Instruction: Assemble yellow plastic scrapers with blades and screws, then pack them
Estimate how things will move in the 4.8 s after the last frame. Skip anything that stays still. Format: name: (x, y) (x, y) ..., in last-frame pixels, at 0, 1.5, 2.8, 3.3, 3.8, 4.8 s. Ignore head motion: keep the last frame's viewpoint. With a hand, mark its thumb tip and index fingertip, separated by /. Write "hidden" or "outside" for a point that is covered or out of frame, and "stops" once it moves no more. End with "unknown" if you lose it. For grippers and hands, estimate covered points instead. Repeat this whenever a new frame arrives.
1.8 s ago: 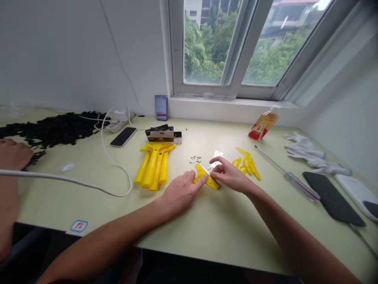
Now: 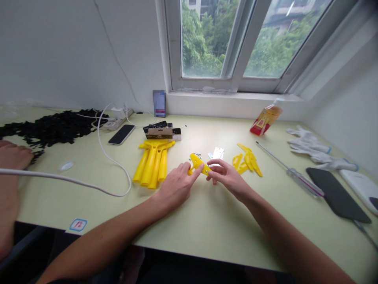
yellow scraper handle: (193, 170) (202, 175) (198, 181) (196, 182) stops
yellow plastic cover plate: (200, 165) (204, 175) (210, 176) (207, 177) stops
purple-handled screwdriver: (290, 171) (290, 171) (290, 171) (301, 163) (278, 165) (251, 159)
left hand: (187, 178)/(203, 166) (203, 176)/(204, 178) (194, 188)/(203, 175) (193, 187)/(205, 179) stops
right hand: (208, 172)/(207, 166) (207, 174)/(209, 168) (245, 159)/(241, 159) (310, 170)/(318, 166) (359, 135)/(321, 138) (260, 135)/(267, 139)

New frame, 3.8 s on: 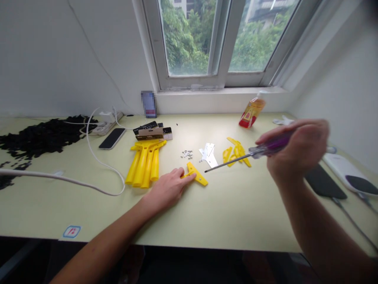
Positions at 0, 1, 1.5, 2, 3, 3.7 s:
purple-handled screwdriver: (254, 154) (229, 150) (214, 152) (192, 145) (184, 143) hidden
right hand: (317, 120)/(291, 126) (239, 127)/(247, 130) (218, 136)/(214, 128) (206, 141)/(221, 134) (169, 119)/(181, 121) unknown

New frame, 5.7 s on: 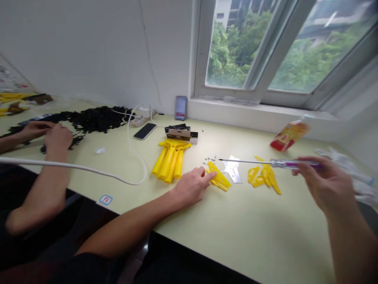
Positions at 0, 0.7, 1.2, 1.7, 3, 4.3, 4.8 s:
yellow scraper handle: (206, 178) (210, 180) (195, 168) (196, 169) (170, 154) (176, 172) (177, 172)
left hand: (208, 184)/(215, 175) (209, 189)/(216, 178) (202, 171)/(205, 160) (203, 172)/(206, 160) (179, 150)/(179, 140) (189, 154)/(191, 149) unknown

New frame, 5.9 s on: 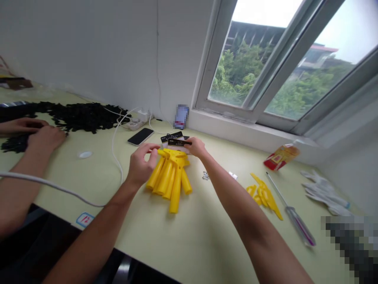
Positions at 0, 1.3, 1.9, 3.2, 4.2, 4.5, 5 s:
yellow scraper handle: (176, 186) (181, 184) (177, 175) (186, 172) (201, 184) (210, 194) (209, 197)
small cardboard blade box: (178, 144) (191, 143) stops
steel scraper blade: hidden hidden (225, 155) (234, 188) (230, 185) (232, 164) (217, 167)
left hand: (157, 149)/(161, 148) (190, 186)/(188, 179) (185, 205)/(183, 194) (194, 174)/(195, 169) (209, 180)/(210, 175) (223, 199)/(219, 192) (221, 200)/(219, 192)
right hand: (186, 144)/(184, 142) (199, 149)/(197, 141) (236, 159)/(236, 160) (238, 180)/(233, 176) (230, 187)/(227, 185) (236, 167)/(232, 167) (224, 172)/(219, 170)

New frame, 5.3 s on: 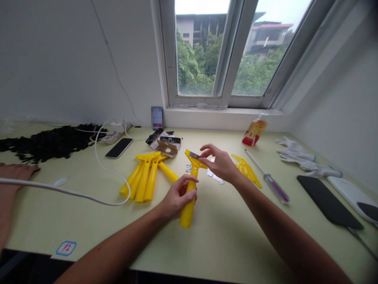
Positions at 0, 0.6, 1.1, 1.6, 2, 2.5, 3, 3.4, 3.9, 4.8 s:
yellow scraper handle: (191, 189) (194, 192) (190, 195) (189, 195) (184, 190) (179, 188) (182, 189) (182, 191) stops
steel scraper blade: (197, 157) (206, 162) (205, 165) (204, 169) (195, 162) (188, 158) (192, 159) (193, 161) (194, 162) hidden
yellow plastic cover plate: hidden hidden hidden hidden hidden hidden (248, 158) (237, 139) (215, 149) (195, 165)
left hand: (196, 192)/(197, 183) (199, 199)/(197, 193) (197, 192)/(198, 176) (197, 190)/(196, 176) (192, 183)/(191, 172) (187, 175)/(187, 172) (189, 177)/(190, 174) (190, 179)/(191, 175) (191, 180)/(192, 176) (193, 182)/(194, 177)
right hand: (200, 158)/(200, 152) (205, 164)/(200, 151) (204, 166)/(198, 152) (207, 164)/(201, 154) (213, 163)/(208, 161) (242, 164)/(243, 161) (242, 162)/(242, 159) (231, 141)/(229, 139) (212, 152)/(209, 143) (197, 161)/(196, 163)

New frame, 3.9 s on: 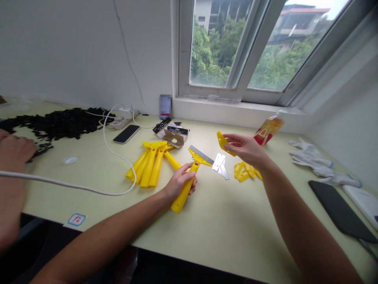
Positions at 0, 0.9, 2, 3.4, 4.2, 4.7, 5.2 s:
yellow scraper handle: (187, 183) (188, 184) (188, 185) (180, 195) (177, 188) (180, 199) (179, 203)
steel scraper blade: (201, 155) hidden hidden (198, 164) (189, 157) (202, 168) hidden
yellow plastic cover plate: (226, 144) (202, 158) (202, 157) (196, 167) (187, 161) (199, 171) (197, 174)
small metal screw: hidden hidden hidden hidden hidden (206, 158) (195, 170)
left hand: (198, 172)/(198, 168) (199, 175)/(200, 170) (198, 174)/(200, 167) (199, 169)/(195, 175) (190, 159)/(187, 164) (202, 173)/(198, 176) (205, 174)/(199, 180)
right hand: (222, 146)/(219, 136) (205, 154)/(203, 156) (205, 153)/(204, 156) (199, 162)/(193, 156) (205, 161)/(202, 164) (208, 159)/(207, 161) (198, 170)/(200, 172)

